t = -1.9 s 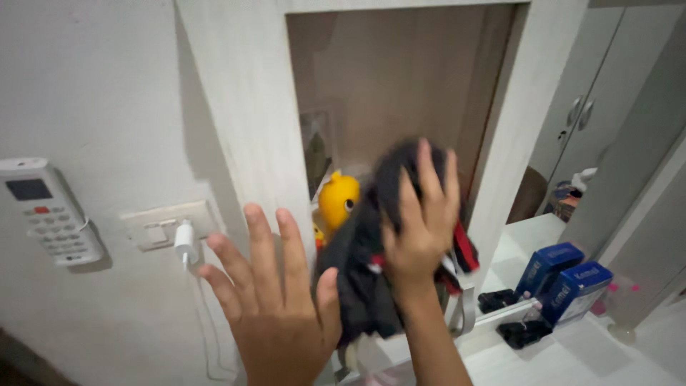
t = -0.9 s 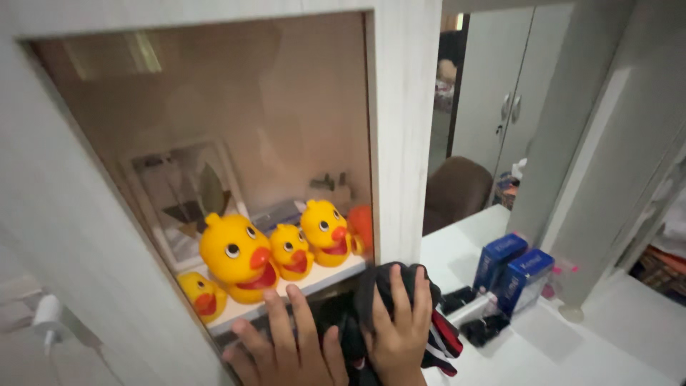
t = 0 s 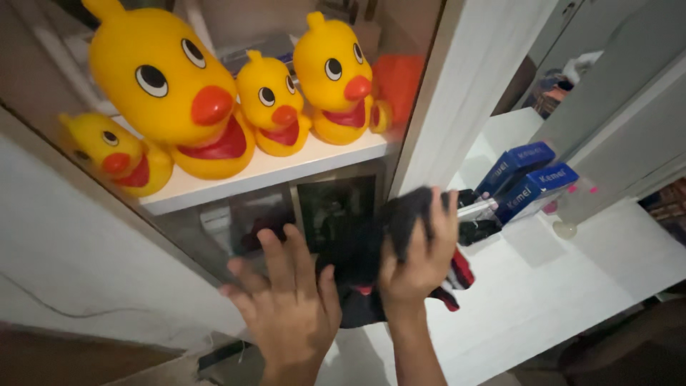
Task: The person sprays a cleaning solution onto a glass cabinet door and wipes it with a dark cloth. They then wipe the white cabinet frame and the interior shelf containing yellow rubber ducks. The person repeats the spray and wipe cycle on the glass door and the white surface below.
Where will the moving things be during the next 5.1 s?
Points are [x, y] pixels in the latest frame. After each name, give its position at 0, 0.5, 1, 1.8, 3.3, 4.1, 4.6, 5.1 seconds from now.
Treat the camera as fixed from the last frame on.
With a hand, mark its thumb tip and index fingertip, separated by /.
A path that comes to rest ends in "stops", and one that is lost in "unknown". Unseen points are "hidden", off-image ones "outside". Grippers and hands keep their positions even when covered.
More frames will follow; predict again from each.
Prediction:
dark cloth with red and white trim: [384, 252] [374, 263] [372, 263] [277, 250] [209, 210] [158, 280] [175, 291] [170, 325]
left hand: [327, 268]/[294, 230] [323, 269]/[298, 237] [314, 282]/[290, 248] [250, 300]/[198, 260] [165, 304]/[116, 275] [106, 353]/[64, 315] [137, 342]/[100, 313] [125, 336]/[87, 309]
right hand: [394, 230]/[410, 215] [379, 246]/[405, 236] [385, 239]/[413, 228] [276, 223]/[309, 190] [207, 181]/[235, 142] [132, 268]/[161, 234] [145, 270]/[138, 255] [152, 287]/[131, 283]

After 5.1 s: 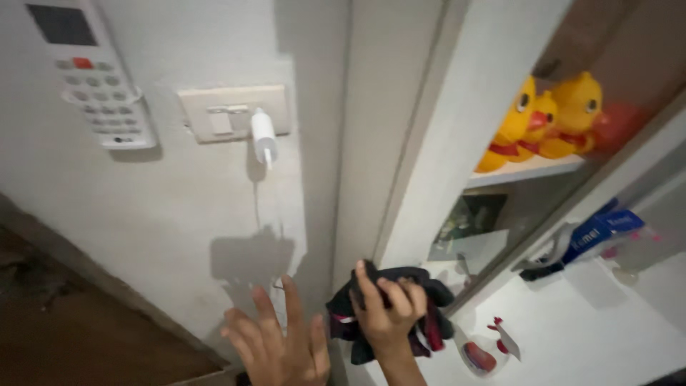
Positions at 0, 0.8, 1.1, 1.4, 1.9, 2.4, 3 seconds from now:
dark cloth with red and white trim: [391, 311] [511, 109] [482, 231] [618, 145] [595, 184] [558, 232] [467, 308]
left hand: [318, 318]/[292, 285] [348, 279]/[348, 236] [388, 254]/[387, 204] [446, 191]/[450, 124] [500, 93]/outside [509, 92]/outside [458, 214]/[465, 146]
right hand: [361, 271]/[357, 264] [421, 84]/[407, 38] [422, 160]/[442, 120] [520, 116]/[555, 49] [509, 126]/[534, 73] [471, 182]/[489, 128] [422, 244]/[420, 220]

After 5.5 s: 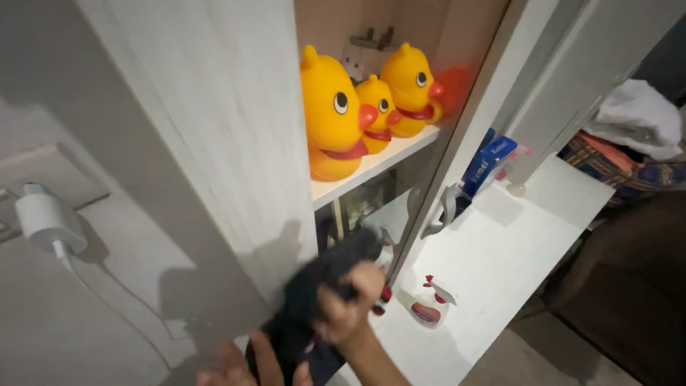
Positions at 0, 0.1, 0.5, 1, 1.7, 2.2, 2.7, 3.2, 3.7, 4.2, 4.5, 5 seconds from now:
dark cloth with red and white trim: [316, 300] [327, 288] [357, 290] [367, 240] [363, 267] [361, 252] [370, 250] [365, 265] [360, 274] [304, 312] [303, 347] [361, 296]
right hand: [309, 316]/[317, 302] [317, 304]/[331, 284] [322, 330]/[336, 302] [338, 275]/[352, 239] [339, 294]/[350, 280] [338, 291]/[348, 273] [342, 290]/[352, 261] [331, 298]/[345, 267] [339, 302]/[354, 271] [256, 360]/[280, 327] [267, 373]/[277, 345] [348, 299]/[358, 297]

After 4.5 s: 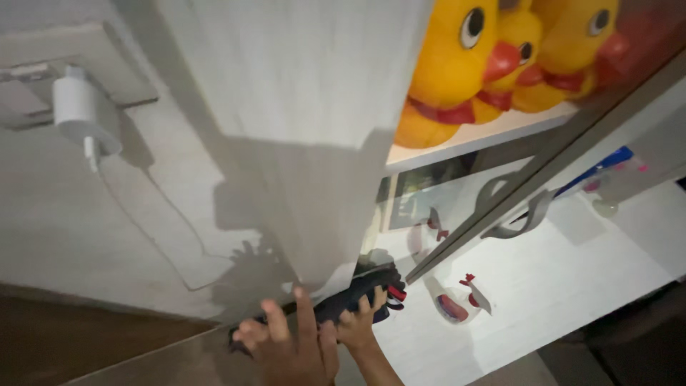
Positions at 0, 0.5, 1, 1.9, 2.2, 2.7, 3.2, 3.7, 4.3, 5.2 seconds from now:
dark cloth with red and white trim: [354, 300] [428, 273] [542, 246] [551, 249] [575, 218] [495, 262] [451, 278] [450, 271] [421, 286] [421, 279]
left hand: [328, 324]/[301, 293] [402, 317]/[388, 285] [475, 319]/[453, 277] [493, 303]/[465, 261] [489, 300]/[464, 261] [497, 306]/[475, 266] [457, 303]/[439, 266] [437, 295]/[419, 264] [415, 303]/[396, 274] [398, 308]/[380, 280]
right hand: [315, 310]/[330, 289] [413, 271]/[424, 273] [520, 245]/[560, 247] [520, 244]/[574, 251] [550, 220]/[596, 215] [477, 261]/[502, 252] [436, 270]/[458, 260] [421, 271]/[441, 260] [399, 286]/[414, 273] [386, 279]/[402, 265]

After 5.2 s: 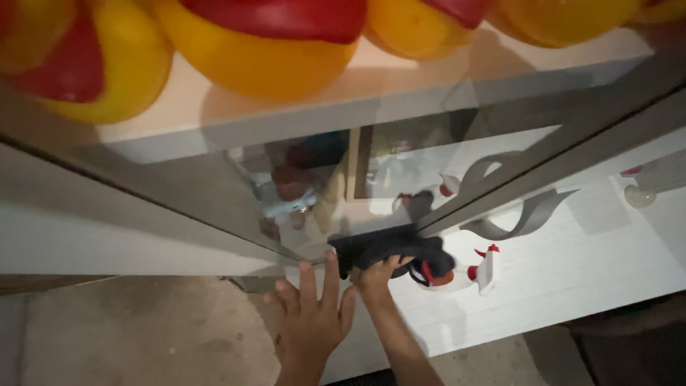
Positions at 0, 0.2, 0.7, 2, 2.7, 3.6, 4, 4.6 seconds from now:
dark cloth with red and white trim: [391, 253] [400, 246] [389, 243] [412, 299] [404, 290] [402, 303] [399, 297] [465, 297]
left hand: [350, 287]/[329, 257] [348, 289]/[327, 260] [342, 296]/[324, 267] [359, 327]/[336, 291] [369, 338]/[352, 307] [393, 350]/[376, 321] [393, 345]/[380, 318] [391, 348]/[379, 323]
right hand: [354, 251]/[371, 237] [344, 236]/[359, 224] [347, 245]/[357, 232] [380, 288]/[407, 291] [389, 290]/[408, 275] [383, 313]/[396, 298] [381, 311]/[394, 299] [460, 286]/[495, 287]

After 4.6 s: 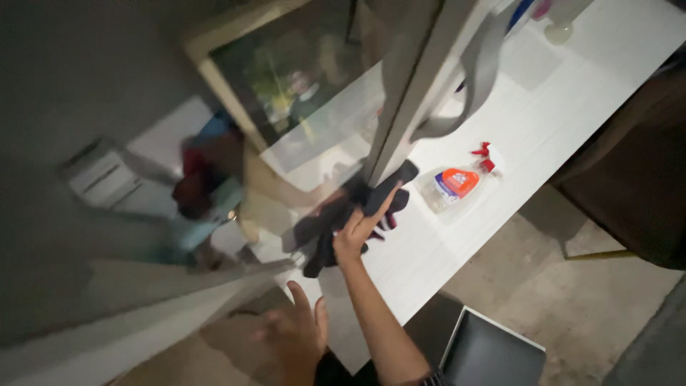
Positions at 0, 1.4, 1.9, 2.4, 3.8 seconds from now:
dark cloth with red and white trim: [362, 214] [409, 242] [459, 250] stops
white-framed glass cabinet door: [241, 145] [241, 145] [241, 145] [282, 207] outside
left hand: [322, 301]/[294, 286] [390, 253]/[369, 231] [445, 217]/[413, 205] [541, 224]/[512, 216] outside
right hand: [357, 207]/[389, 190] [396, 245]/[383, 221] [452, 176]/[449, 157] [511, 216]/[513, 194] outside

